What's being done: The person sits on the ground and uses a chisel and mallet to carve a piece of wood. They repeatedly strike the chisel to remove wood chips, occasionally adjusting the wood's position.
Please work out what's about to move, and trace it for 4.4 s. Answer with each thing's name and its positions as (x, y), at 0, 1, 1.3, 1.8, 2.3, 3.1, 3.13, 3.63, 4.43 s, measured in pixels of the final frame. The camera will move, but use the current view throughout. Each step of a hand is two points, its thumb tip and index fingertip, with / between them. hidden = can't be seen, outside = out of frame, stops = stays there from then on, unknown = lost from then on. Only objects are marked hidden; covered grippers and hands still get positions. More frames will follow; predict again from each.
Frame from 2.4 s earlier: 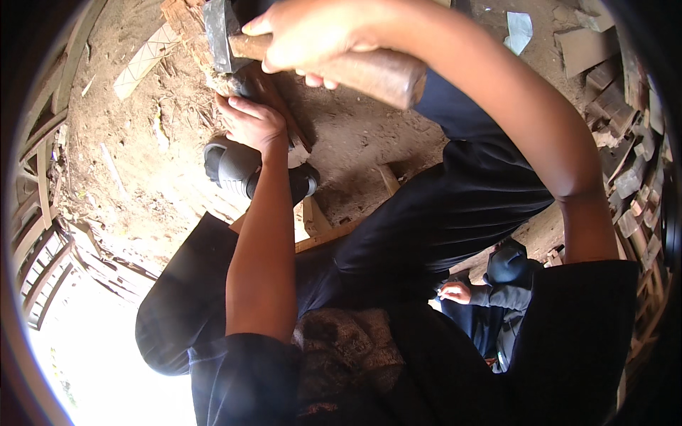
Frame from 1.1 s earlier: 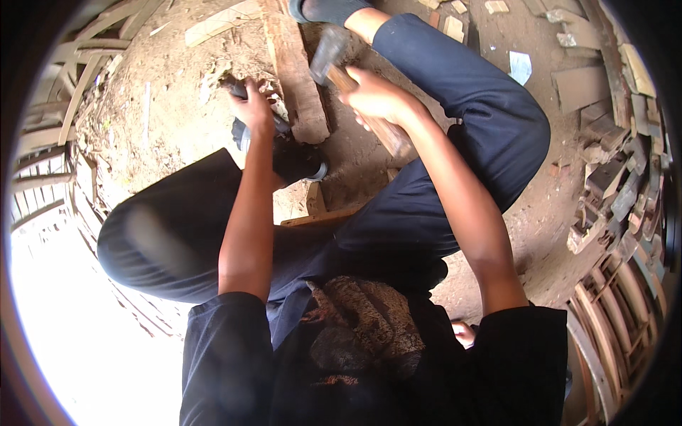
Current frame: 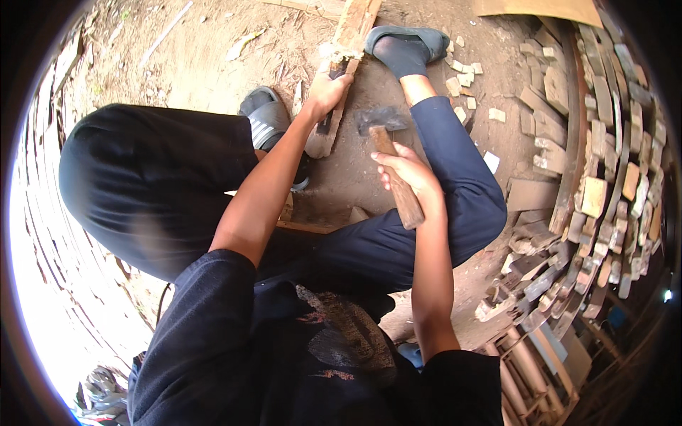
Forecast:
wooden-handled metal mallet: (391, 165) (454, 62) (464, 71) (419, 74) (411, 66) (408, 80) (413, 81) (412, 76) (425, 81)
left hand: (350, 76)/(347, 74) (355, 83)/(347, 87) (349, 77)/(331, 64) (348, 80)/(335, 74) (342, 79)/(328, 74) (345, 83)/(331, 78) (346, 85)/(332, 81) (341, 82)/(330, 81) (338, 89)/(329, 93)
right hand: (373, 157)/(378, 154) (420, 26)/(415, 22) (426, 20)/(417, 13) (398, 65)/(390, 47) (393, 54)/(387, 38) (392, 75)/(380, 55) (396, 72)/(384, 52) (394, 65)/(381, 44) (393, 46)/(396, 22)

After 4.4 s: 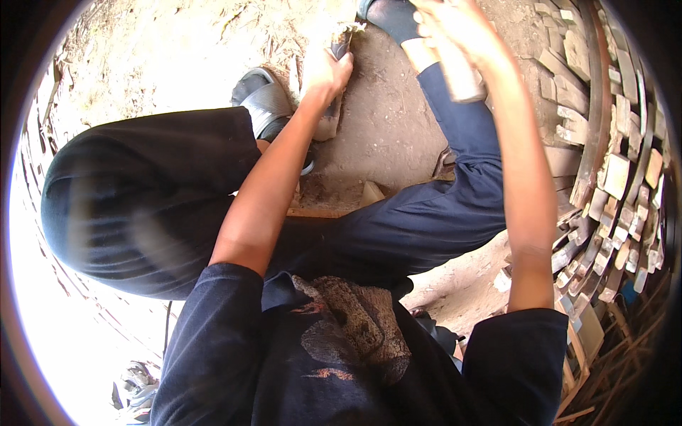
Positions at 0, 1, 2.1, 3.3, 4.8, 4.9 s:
wooden-handled metal mallet: (451, 51) (405, 105) (431, 123) (429, 113) (417, 7) (447, 13)
chisel with frayed handle: (336, 59) (340, 64) (347, 37) (338, 38) stops
left hand: (350, 57)/(341, 61) (335, 64)/(272, 44) outside (344, 26)/(303, 0) (342, 40)/(328, 20) (344, 41)/(329, 21)
right hand: (411, 10)/outside (400, 99)/(402, 71) (425, 113)/(429, 91) (418, 96)/(413, 99) outside outside

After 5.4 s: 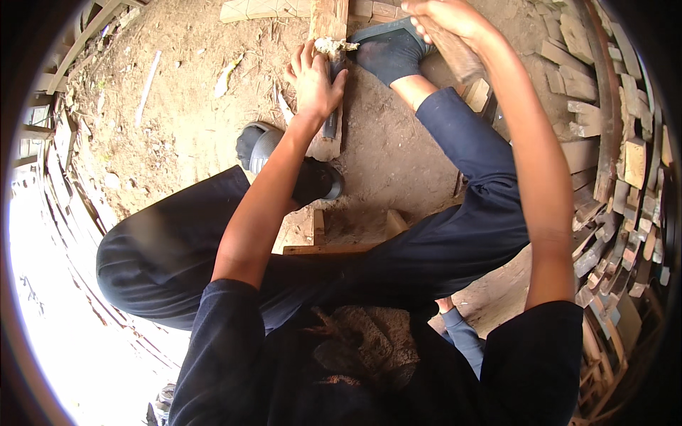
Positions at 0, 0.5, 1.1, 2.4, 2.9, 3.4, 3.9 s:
wooden-handled metal mallet: (442, 37) (428, 38) (406, 60) (397, 59) (386, 70) (415, 71) (410, 86)
chisel with frayed handle: (334, 80) (331, 84) (324, 91) (323, 71) (322, 75) (321, 77) (329, 77)
left hand: (343, 74)/(327, 56) (342, 79)/(325, 60) (336, 81)/(312, 72) (333, 67)/(311, 60) (330, 63)/(304, 56) (329, 65)/(303, 54) (335, 69)/(310, 57)
right hand: (399, 11)/(393, 5) (387, 11)/(378, 6) (385, 52)/(380, 35) (344, 30)/(345, 33) (360, 39)/(351, 42) (370, 24)/(359, 1) (377, 44)/(371, 13)

